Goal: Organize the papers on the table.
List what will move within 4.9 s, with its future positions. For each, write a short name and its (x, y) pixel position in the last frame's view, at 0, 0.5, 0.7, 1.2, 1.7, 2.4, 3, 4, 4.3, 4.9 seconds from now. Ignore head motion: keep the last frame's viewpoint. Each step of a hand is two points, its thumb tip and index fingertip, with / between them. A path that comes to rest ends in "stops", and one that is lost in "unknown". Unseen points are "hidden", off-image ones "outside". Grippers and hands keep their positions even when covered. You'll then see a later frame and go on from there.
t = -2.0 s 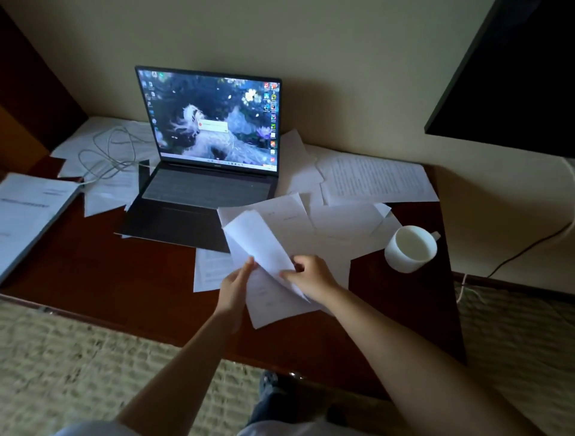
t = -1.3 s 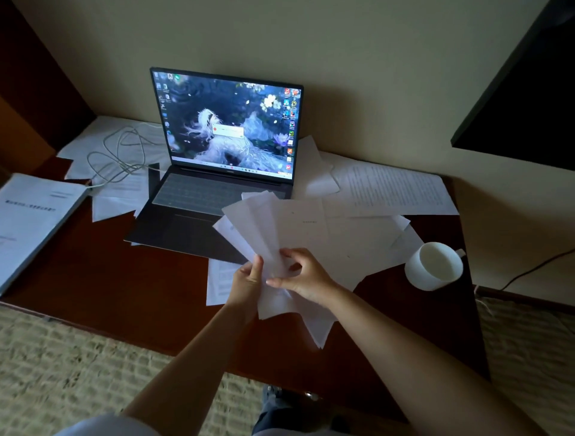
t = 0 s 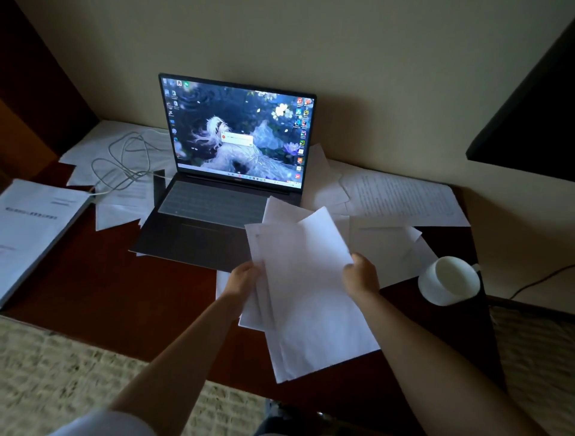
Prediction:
stack of white papers: (307, 295) (285, 279) (276, 278) (290, 299) (304, 290) (362, 305) (353, 308) (316, 234) (315, 236) (329, 291)
sheet with printed paragraphs: (402, 200) (402, 200) (402, 200) (402, 200) (402, 200) (402, 200) (402, 200) (404, 200) (372, 192) (321, 284)
left hand: (261, 268)/(267, 271) (241, 277)/(236, 275) (226, 281)/(227, 280) (245, 272)/(244, 268) (285, 262)/(273, 253) (335, 305)/(294, 285) (334, 340)/(314, 330) (282, 238)/(283, 234) (287, 234)/(277, 205) (296, 288)/(300, 282)
right hand: (353, 269)/(345, 259) (393, 260)/(398, 247) (393, 254)/(390, 246) (348, 248)/(342, 240) (344, 246)/(353, 260) (414, 287)/(446, 246) (401, 320)/(399, 295) (364, 211)/(363, 213) (348, 228)/(349, 221) (383, 302)/(381, 312)

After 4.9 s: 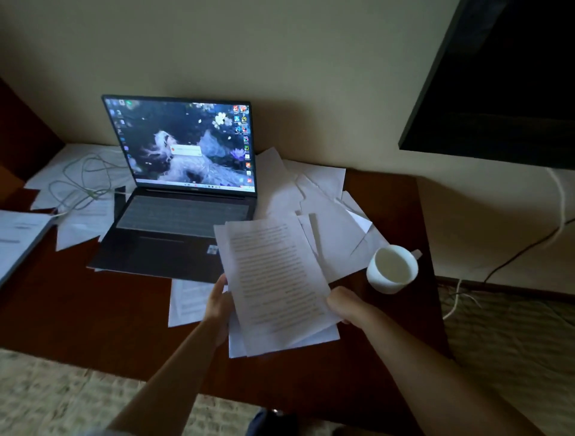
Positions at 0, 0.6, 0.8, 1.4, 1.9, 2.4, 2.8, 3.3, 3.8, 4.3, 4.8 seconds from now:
stack of white papers: (277, 289) (276, 285) (280, 285) (264, 263) (262, 262) (263, 283) (256, 275) (264, 257) (260, 284) (258, 303) (259, 298)
sheet with printed paragraphs: (277, 283) (275, 281) (280, 282) (264, 263) (261, 262) hidden hidden hidden hidden hidden hidden
form with grid and round stamp: (331, 236) (331, 236) (331, 236) (330, 224) (300, 169) (264, 270) (253, 270) (263, 253) (261, 305) (264, 335) (263, 338)
blank white sheets with ragged edge: (319, 182) (319, 182) (319, 182) (319, 182) (319, 182) (319, 182) (319, 182) (324, 197) (267, 228) (271, 241) (290, 206)
left hand: (244, 289)/(247, 282) (233, 266)/(249, 288) (255, 280)/(251, 282) (235, 267)/(233, 259) (233, 268)/(226, 252) (228, 273)/(236, 277) (221, 279)/(210, 253) (238, 261)/(229, 239) (220, 244)/(235, 254) (232, 288)/(235, 291) (218, 288)/(226, 288)
right hand: (332, 295)/(328, 305) (321, 317)/(322, 318) (315, 296)/(328, 285) (331, 251)/(354, 256) (327, 203)/(323, 192) (282, 309)/(270, 299) (285, 290)/(279, 266) (324, 231)/(320, 236) (273, 279)/(264, 280) (269, 314)/(284, 266) (324, 265)/(331, 240)

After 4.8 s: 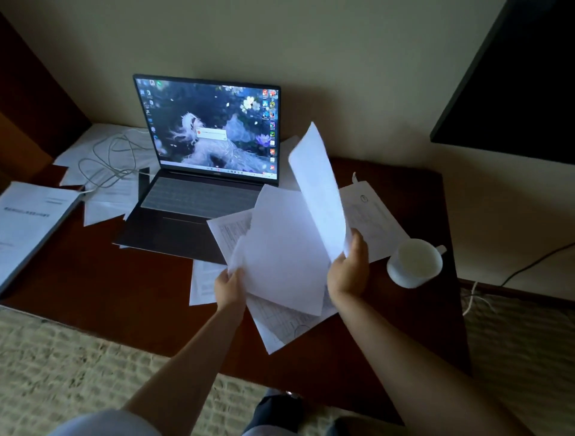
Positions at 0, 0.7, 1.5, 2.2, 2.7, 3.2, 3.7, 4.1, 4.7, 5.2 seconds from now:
stack of white papers: (279, 283) (295, 265) (292, 265) (288, 272) (279, 212) (281, 247) (277, 248) (261, 260) (92, 266) (33, 254)
blank white sheets with ragged edge: (316, 193) (264, 260) (294, 258) (287, 272) (274, 224) (279, 256) hidden hidden hidden hidden
left hand: (239, 271)/(247, 271) (236, 255)/(267, 268) (249, 250)/(260, 256) (270, 269)/(245, 256) (248, 235)/(230, 211) (256, 240)/(232, 222) (255, 257)/(235, 250) (250, 281)/(227, 273) outside/(9, 291) outside
right hand: (347, 255)/(354, 230) (259, 286)/(267, 276) (339, 287)/(338, 280) (321, 269)/(334, 267) (336, 230)/(333, 225) (312, 220)/(350, 190) (303, 252)/(312, 248) (290, 281)/(299, 279) (82, 252)/(100, 247) (44, 233)/(60, 222)

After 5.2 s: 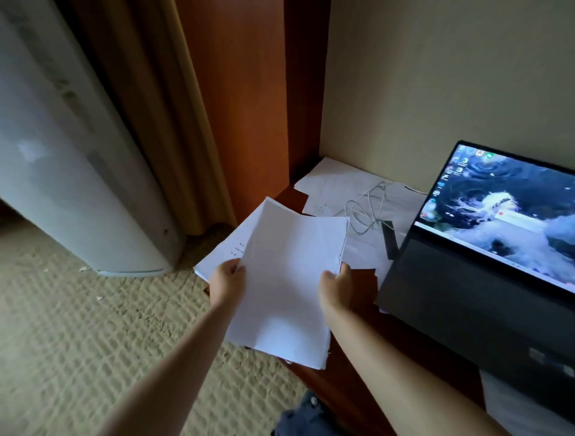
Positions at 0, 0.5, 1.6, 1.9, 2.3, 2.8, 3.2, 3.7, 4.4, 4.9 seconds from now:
stack of white papers: (289, 280) (279, 280) (290, 287) (293, 284) (294, 281) (285, 291) (272, 306) stops
sheet with bordered table: (334, 196) (334, 196) (334, 196) (334, 196) (334, 196) (334, 196) (337, 197) (356, 171) (342, 181) (294, 177)
left hand: (239, 275)/(244, 279) (231, 234)/(239, 232) (228, 237)/(239, 234) (231, 239)/(242, 239) (234, 237)/(241, 238) (271, 207)/(282, 209) (318, 196)/(314, 195) (301, 180)/(305, 180) (317, 168)/(320, 172) (286, 157)/(290, 168)
right hand: (331, 274)/(337, 263) (300, 254)/(309, 250) (294, 264)/(304, 266) (289, 263)/(303, 265) (283, 266)/(301, 266) (304, 219)/(310, 215) (305, 206)/(329, 194) (337, 191)/(338, 193) (320, 199)/(335, 195) (308, 191)/(302, 181)

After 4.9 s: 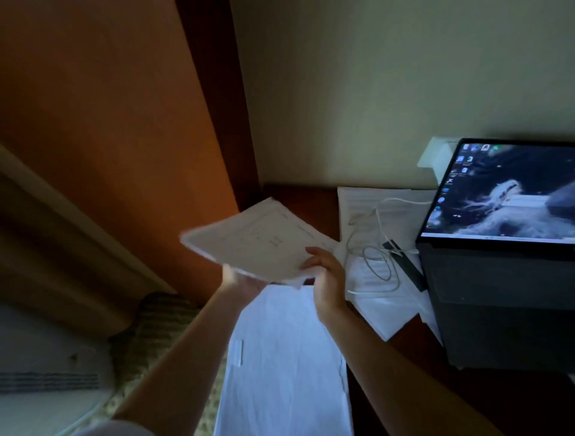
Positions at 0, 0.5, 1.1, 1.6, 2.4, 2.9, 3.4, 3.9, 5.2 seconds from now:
sheet with bordered table: (265, 243) (275, 357) (297, 377) (294, 368) (281, 339) (275, 315) (271, 283) (290, 275) (304, 257)
left hand: (255, 233)/(264, 244) (213, 323)/(235, 332) (249, 374)/(238, 377) (252, 381)/(263, 354) (246, 337)/(232, 322) (253, 351)/(252, 353) (251, 292)/(240, 274) (250, 266)/(261, 245) (274, 257)/(270, 214)
right hand: (312, 269)/(300, 262) (331, 355)/(334, 342) (352, 371)/(340, 366) (338, 357)/(342, 330) (345, 323)/(357, 299) (325, 358)/(321, 340) (331, 290)/(327, 281) (334, 259)/(339, 240) (344, 235)/(340, 227)

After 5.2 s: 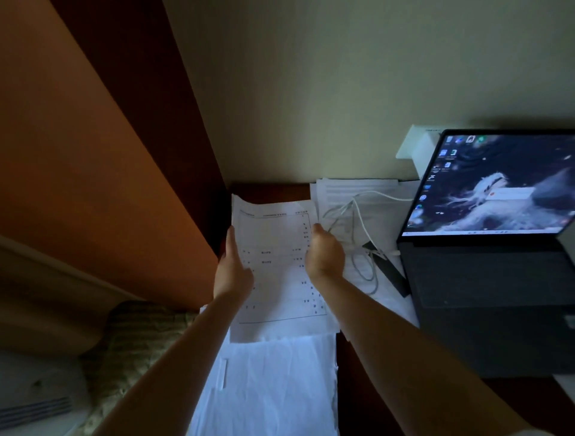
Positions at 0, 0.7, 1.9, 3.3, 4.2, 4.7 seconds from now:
sheet with bordered table: (277, 270) (276, 270) outside hidden hidden hidden
sheet with dense lines of text: (359, 207) (365, 212) (269, 331) outside outside outside
left hand: (242, 271)/(234, 224) (241, 276)/(243, 249) (215, 430)/(221, 388) outside outside outside
right hand: (319, 241)/(315, 232) (334, 240)/(324, 245) outside/(235, 432) outside outside/(306, 417) outside

